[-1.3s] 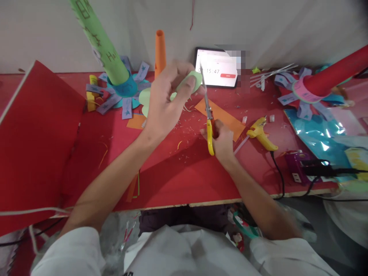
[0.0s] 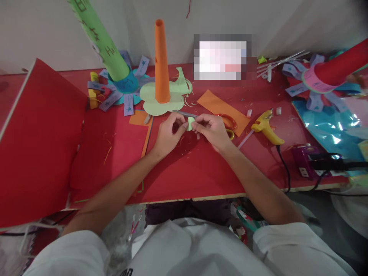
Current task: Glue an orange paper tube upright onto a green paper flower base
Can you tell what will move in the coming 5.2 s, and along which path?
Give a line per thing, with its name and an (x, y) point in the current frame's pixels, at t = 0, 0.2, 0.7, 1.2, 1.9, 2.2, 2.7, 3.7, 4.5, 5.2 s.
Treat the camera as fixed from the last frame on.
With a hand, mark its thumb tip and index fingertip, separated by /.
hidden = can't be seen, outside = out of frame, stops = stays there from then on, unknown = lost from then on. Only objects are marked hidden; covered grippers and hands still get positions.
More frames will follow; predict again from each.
scissors with yellow and red handles: (208, 120) (208, 120) (208, 120) (208, 120) (208, 120) (208, 120) (208, 120) (208, 120) (204, 121) (215, 108)
small green paper heart: (191, 123) (193, 123) (194, 119) (191, 121) (191, 122) (189, 125) (188, 123) (192, 124) (183, 119) (159, 74)
left hand: (191, 122)/(184, 126) (193, 125)/(189, 127) (192, 125)/(189, 126) (191, 123)/(184, 128) (190, 122)/(181, 130) (191, 123)/(184, 129) (179, 113)/(178, 122) (194, 125)/(186, 124) (184, 117)/(178, 127) (159, 72)/(158, 87)
right hand: (188, 124)/(193, 127) (188, 124)/(197, 128) (194, 121)/(200, 129) (194, 119)/(199, 124) (192, 119)/(199, 125) (190, 122)/(197, 127) (190, 121)/(199, 127) (190, 123)/(194, 127) (218, 126)/(212, 121) (207, 117)/(221, 122)

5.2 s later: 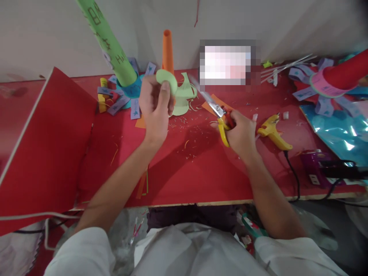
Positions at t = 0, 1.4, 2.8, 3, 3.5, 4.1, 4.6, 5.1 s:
scissors with yellow and red handles: (220, 112) (211, 121) stops
small green paper heart: (167, 81) (198, 71) (198, 73) (198, 72) (196, 70) (195, 67) (194, 66) (193, 64)
left hand: (167, 80)/(165, 93) (209, 75)/(197, 89) (208, 73)/(199, 92) (206, 73)/(198, 90) (207, 71)/(192, 92) (203, 68)/(189, 93) (203, 64)/(185, 92) (204, 64)/(188, 84)
right hand: (211, 121)/(226, 126) (210, 135)/(203, 140) unknown

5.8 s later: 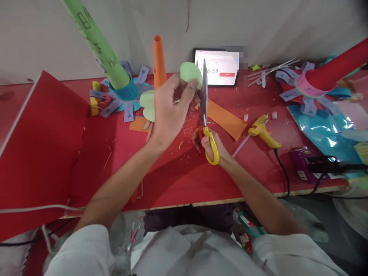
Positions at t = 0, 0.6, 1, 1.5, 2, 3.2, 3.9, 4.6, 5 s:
left hand: (205, 77)/(192, 99) (203, 84)/(193, 92) (200, 85)/(191, 94) (200, 85)/(192, 95) (201, 85)/(192, 93) (201, 79)/(191, 93) (200, 76)/(185, 98) (200, 79)/(186, 101) (199, 74)/(182, 99)

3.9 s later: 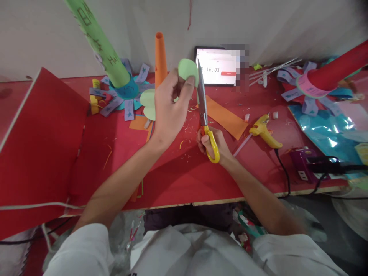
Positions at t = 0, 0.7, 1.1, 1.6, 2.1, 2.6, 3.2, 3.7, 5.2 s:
scissors with yellow and red handles: (205, 122) (207, 120) (206, 120) (206, 121) (202, 122) (203, 122) (204, 122) (205, 122) (182, 130)
small green paper heart: (189, 71) (193, 74) (192, 71) (189, 67) (184, 71) (188, 75) (190, 76) (190, 76) (184, 126)
left hand: (203, 73)/(187, 96) (203, 77)/(187, 100) (201, 72)/(183, 97) (197, 70)/(180, 95) (198, 67)/(178, 93) (203, 73)/(178, 98) (204, 73)/(181, 99) (206, 72)/(185, 99) (190, 125)/(177, 136)
right hand: (202, 135)/(201, 142) (203, 134)/(202, 140) (202, 135)/(202, 141) (201, 135)/(204, 141) (200, 139)/(201, 142) (200, 138)/(199, 141) (200, 137)/(198, 140) (201, 137)/(203, 142) (185, 123)/(188, 128)

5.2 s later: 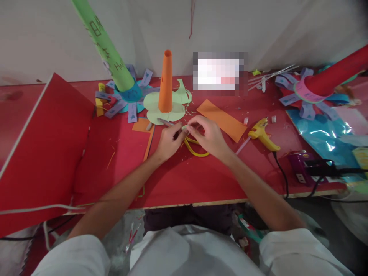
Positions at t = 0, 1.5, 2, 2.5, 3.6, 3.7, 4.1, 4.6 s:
left hand: (191, 128)/(178, 138) (192, 132)/(188, 129) (185, 128)/(187, 122) (188, 127)/(185, 129) (190, 129)/(182, 135) (191, 129)/(182, 135) (186, 126)/(178, 134) (191, 131)/(185, 135)
right hand: (186, 126)/(189, 130) (187, 131)/(196, 134) (190, 127)/(198, 131) (192, 125)/(196, 130) (190, 128)/(198, 134) (192, 127)/(197, 134) (198, 120)/(199, 126) (187, 133)/(192, 128)

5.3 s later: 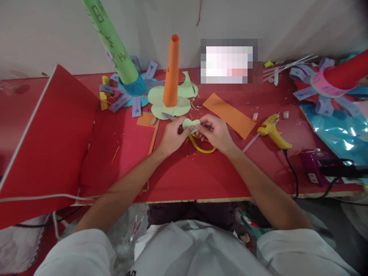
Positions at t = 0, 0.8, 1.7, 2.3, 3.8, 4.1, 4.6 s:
left hand: (198, 125)/(187, 130) (194, 123)/(189, 114) (196, 124)/(192, 115) (195, 124)/(191, 115) (201, 133)/(196, 112) (200, 132)/(195, 113) (203, 136)/(199, 111)
right hand: (194, 125)/(198, 128) (196, 124)/(200, 127) (196, 123)/(203, 126) (192, 126)/(199, 130) (195, 127)/(202, 129) (195, 127)/(201, 130) (198, 123)/(206, 127)

